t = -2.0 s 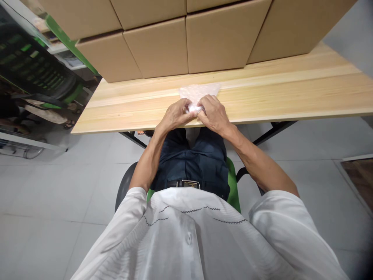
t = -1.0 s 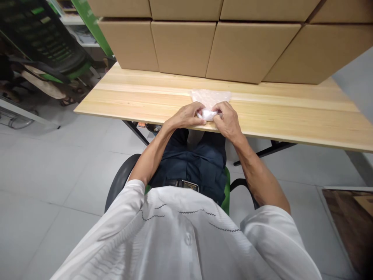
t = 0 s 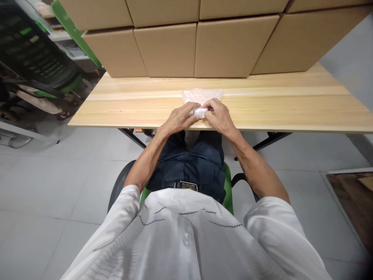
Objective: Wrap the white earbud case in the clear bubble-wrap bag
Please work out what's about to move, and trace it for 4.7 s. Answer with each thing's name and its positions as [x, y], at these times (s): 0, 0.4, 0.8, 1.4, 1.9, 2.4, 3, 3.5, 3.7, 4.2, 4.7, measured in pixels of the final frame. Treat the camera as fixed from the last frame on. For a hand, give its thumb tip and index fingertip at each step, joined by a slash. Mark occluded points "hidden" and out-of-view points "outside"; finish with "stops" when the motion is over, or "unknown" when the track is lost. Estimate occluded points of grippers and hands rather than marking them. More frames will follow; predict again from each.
clear bubble-wrap bag with white earbud case: [202, 103] [202, 101] [202, 101] [204, 99] [205, 98] [206, 96] [205, 95] [206, 95] [207, 95] [207, 99] [206, 100]
left hand: [201, 117]/[200, 108] [199, 109]/[198, 107] [200, 106]/[197, 108] [203, 96]/[198, 102] [204, 94]/[199, 101] [204, 96]/[200, 100] [205, 92]/[198, 98] [211, 110]/[208, 100] [209, 108]/[207, 101] [208, 111]/[206, 102] [206, 106]/[203, 104]
right hand: [204, 114]/[202, 110] [205, 108]/[201, 108] [204, 103]/[198, 99] [197, 111]/[195, 106] [199, 101]/[200, 106] [199, 98]/[201, 105] [198, 95]/[204, 103] [199, 97]/[205, 103] [203, 96]/[208, 103] [210, 94]/[205, 97] [207, 106]/[205, 105]

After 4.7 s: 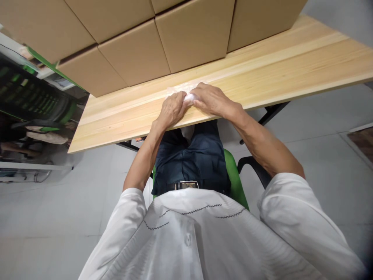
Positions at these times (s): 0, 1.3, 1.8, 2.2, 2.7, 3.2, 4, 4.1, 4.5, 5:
clear bubble-wrap bag with white earbud case: [188, 94] [185, 94] [185, 94] [186, 93] [188, 92] [192, 92] [182, 96] [181, 96] [180, 93] [181, 86]
left hand: [189, 101]/[187, 99] [179, 81]/[182, 93] [180, 82]/[182, 86] [188, 93]/[187, 89] [192, 100]/[186, 91] [191, 101]/[183, 95] [186, 102]/[182, 91] [186, 102]/[180, 88] [187, 96]/[178, 81] [193, 103]/[190, 95]
right hand: [190, 101]/[189, 99] [183, 84]/[186, 89] [180, 88]/[187, 88] [179, 86]/[186, 90] [191, 80]/[190, 86] [204, 73]/[202, 81] [188, 101]/[180, 94] [189, 100]/[181, 93] [184, 100]/[184, 93] [176, 104]/[181, 95]

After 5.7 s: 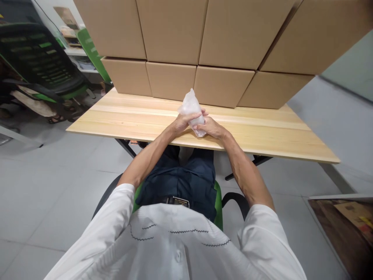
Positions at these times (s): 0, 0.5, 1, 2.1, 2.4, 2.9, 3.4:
left hand: [203, 112]/[203, 112] [195, 94]/[201, 105] [196, 95]/[199, 102] [179, 93]/[190, 99] [182, 94]/[192, 100] stops

